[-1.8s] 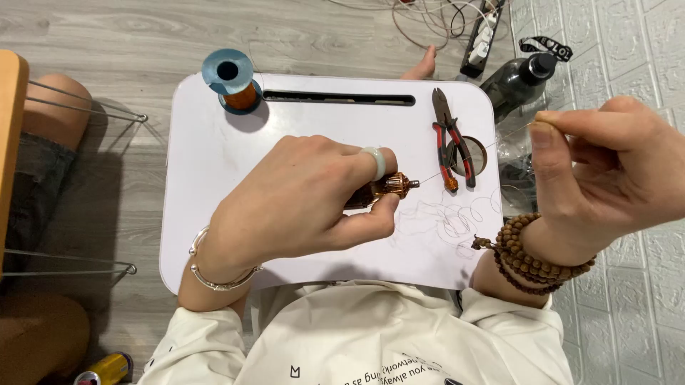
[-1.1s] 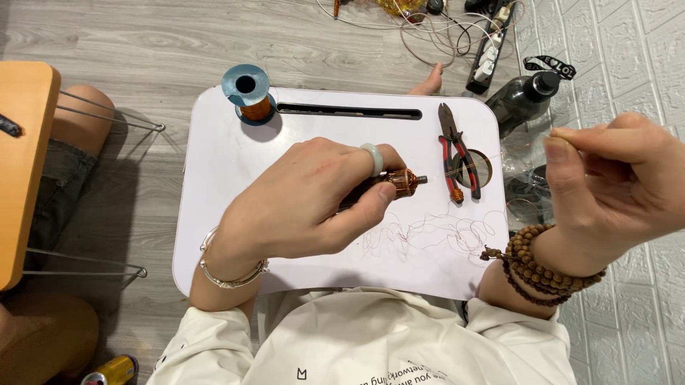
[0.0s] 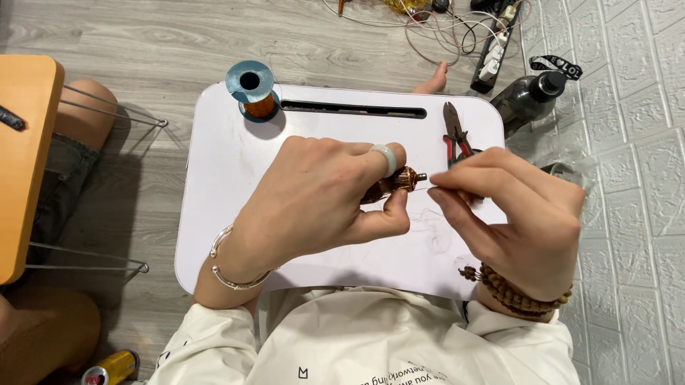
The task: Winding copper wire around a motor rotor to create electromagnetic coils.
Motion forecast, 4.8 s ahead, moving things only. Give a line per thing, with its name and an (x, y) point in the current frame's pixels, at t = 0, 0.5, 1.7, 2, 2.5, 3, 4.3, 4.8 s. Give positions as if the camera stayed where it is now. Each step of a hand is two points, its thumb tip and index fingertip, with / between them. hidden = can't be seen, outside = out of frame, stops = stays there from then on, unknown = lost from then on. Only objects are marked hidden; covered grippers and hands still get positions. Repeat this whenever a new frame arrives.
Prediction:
copper-wound motor rotor: (387, 185) (393, 200) (372, 178) (371, 166) (374, 170) (389, 190) (383, 198) (361, 161)
thin copper wire strand: (428, 188) (426, 193) (400, 182) (397, 180) (404, 188) (412, 186) (397, 176) (385, 180)
left hand: (399, 191)/(380, 185) (406, 210)/(380, 204) (387, 189)/(365, 177) (388, 174)/(364, 162) (390, 171)/(367, 167) (403, 189)/(378, 184) (390, 201)/(375, 191) (374, 172)/(367, 151)
right hand: (429, 192)/(439, 178) (431, 194)/(437, 183) (400, 187)/(409, 182) (401, 192)/(406, 189) (416, 199)/(416, 192) (421, 192)/(421, 181) (405, 188)/(407, 182) (395, 191)/(397, 188)

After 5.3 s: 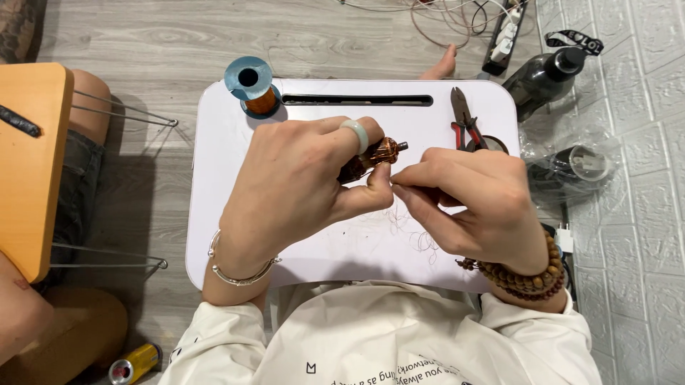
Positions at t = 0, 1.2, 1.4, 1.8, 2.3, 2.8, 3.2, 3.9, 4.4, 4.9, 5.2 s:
copper-wound motor rotor: (366, 159) (378, 186) (379, 189) (382, 199) (383, 205) (375, 181) (367, 174) (368, 186) (361, 182) (359, 180) (353, 172)
thin copper wire strand: (392, 181) (403, 176) (403, 176) (403, 176) (399, 181) (400, 156) (393, 145) (385, 130) (384, 133) stops
left hand: (383, 166)/(371, 151) (392, 191)/(369, 186) (392, 195)/(369, 190) (396, 207)/(362, 204) (397, 214)/(375, 204) (404, 193)/(404, 153) (397, 183)/(390, 151) (396, 191)/(380, 151) (365, 186)/(362, 171) (366, 183)/(360, 173) (364, 184)/(357, 166)
right hand: (405, 195)/(403, 188) (409, 177)/(411, 170) (411, 178)/(410, 171) (412, 179)/(414, 170) (410, 190)/(408, 182) (409, 170)/(399, 162) (396, 153)/(387, 148) (388, 121)/(391, 123) (390, 120)/(392, 125) (385, 128)/(392, 131) (390, 129)/(395, 131)

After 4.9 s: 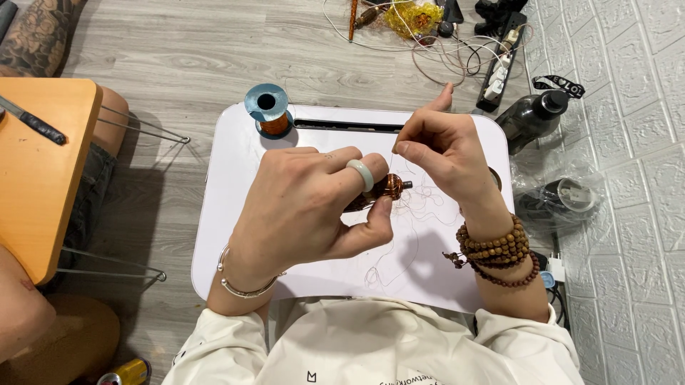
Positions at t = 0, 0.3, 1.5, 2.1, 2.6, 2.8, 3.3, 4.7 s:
copper-wound motor rotor: (374, 191) (369, 184) (382, 155) (403, 201) (397, 207) (392, 193) (381, 155) (394, 200)
thin copper wire strand: (392, 156) (393, 155) (421, 166) (435, 172) (417, 167) (406, 168) (405, 168) (414, 173)
left hand: (380, 194)/(375, 185) (378, 195)/(373, 179) (397, 162)/(387, 149) (413, 211)/(404, 204) (404, 220)/(401, 205) (400, 207)/(381, 201) (389, 166)/(391, 134) (407, 209)/(391, 196)
right hand: (395, 149)/(401, 152) (399, 150)/(403, 152) (430, 173)/(431, 170) (443, 166)/(444, 166) (424, 163)/(425, 160) (413, 171)/(415, 166) (414, 176)/(414, 171) (423, 175)/(421, 168)

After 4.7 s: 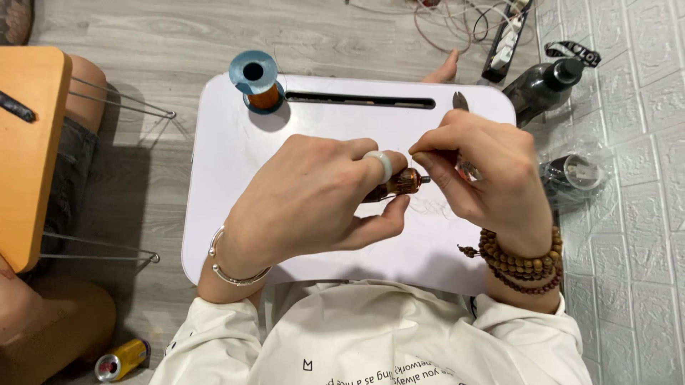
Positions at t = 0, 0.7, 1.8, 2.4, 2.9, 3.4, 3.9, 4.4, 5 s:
copper-wound motor rotor: (389, 186) (372, 141) (380, 167) (381, 171) (385, 181) (387, 166) (377, 126) (378, 133) (385, 142)
thin copper wire strand: (411, 156) (395, 152) (407, 159) (407, 160) (406, 156) (413, 154) (400, 144) (406, 153) (408, 168)
left hand: (402, 196)/(385, 181) (380, 153)/(376, 116) (374, 180)/(365, 162) (378, 176)/(368, 166) (385, 190)/(374, 178) (395, 183)/(382, 158) (389, 142)/(395, 105) (388, 143)/(380, 122) (396, 146)/(381, 131)
right hand: (420, 158)/(418, 150) (403, 165)/(402, 156) (407, 153)/(412, 154) (403, 156)/(414, 157) (408, 154)/(415, 149) (420, 169)/(409, 147) (410, 153)/(415, 153) (415, 162)/(417, 161) (415, 176)/(417, 172)

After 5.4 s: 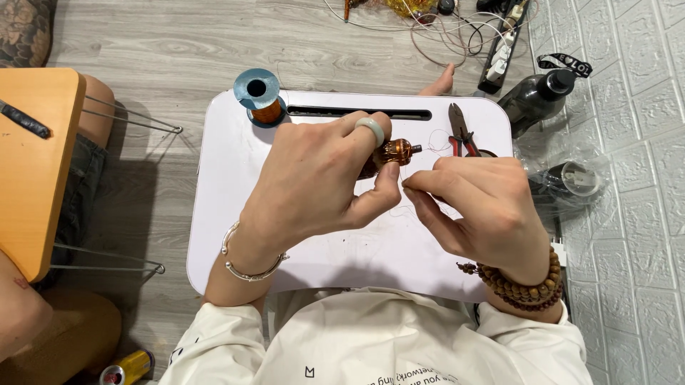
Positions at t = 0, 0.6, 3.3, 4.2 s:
copper-wound motor rotor: (382, 156) (385, 164) (360, 179) (375, 158)
thin copper wire strand: (402, 183) (405, 186) (422, 182) (401, 170)
left hand: (392, 165)/(378, 146) (396, 169)/(385, 147) (375, 198)/(365, 191) (383, 170)/(385, 172)
right hand: (411, 191)/(415, 187) (416, 193)/(415, 191) (668, 81)/(669, 53) (402, 175)/(411, 168)

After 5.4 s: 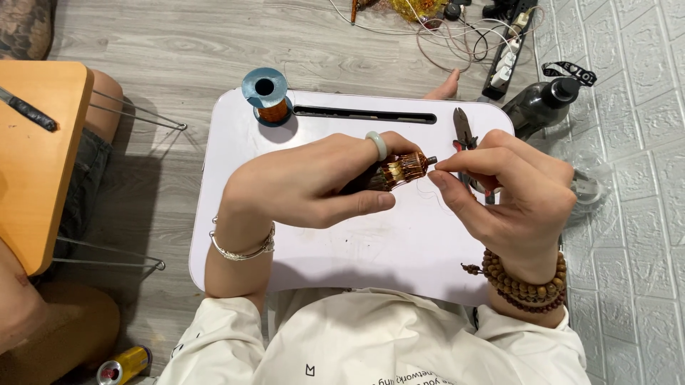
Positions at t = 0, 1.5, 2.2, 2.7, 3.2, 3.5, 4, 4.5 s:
copper-wound motor rotor: (387, 172) (384, 172) (381, 172) (391, 183) (392, 193) (394, 201) (380, 165) (385, 153)
thin copper wire strand: (430, 171) (422, 173) (421, 174) (422, 183) (416, 175) (415, 179) (402, 172) (405, 171)
left hand: (386, 203)/(416, 165) (398, 185)/(389, 178) (393, 188)/(383, 178) (401, 196)/(382, 188) (404, 207)/(376, 202) (402, 213)/(378, 204) (390, 180)/(377, 167) (396, 162)/(381, 149)
right hand: (429, 173)/(446, 168) (422, 173)/(437, 167) (424, 178)/(435, 171) (424, 180)/(431, 179) (422, 183)/(425, 172) (423, 184)/(422, 176) (413, 184)/(408, 168) (412, 175)/(414, 172)

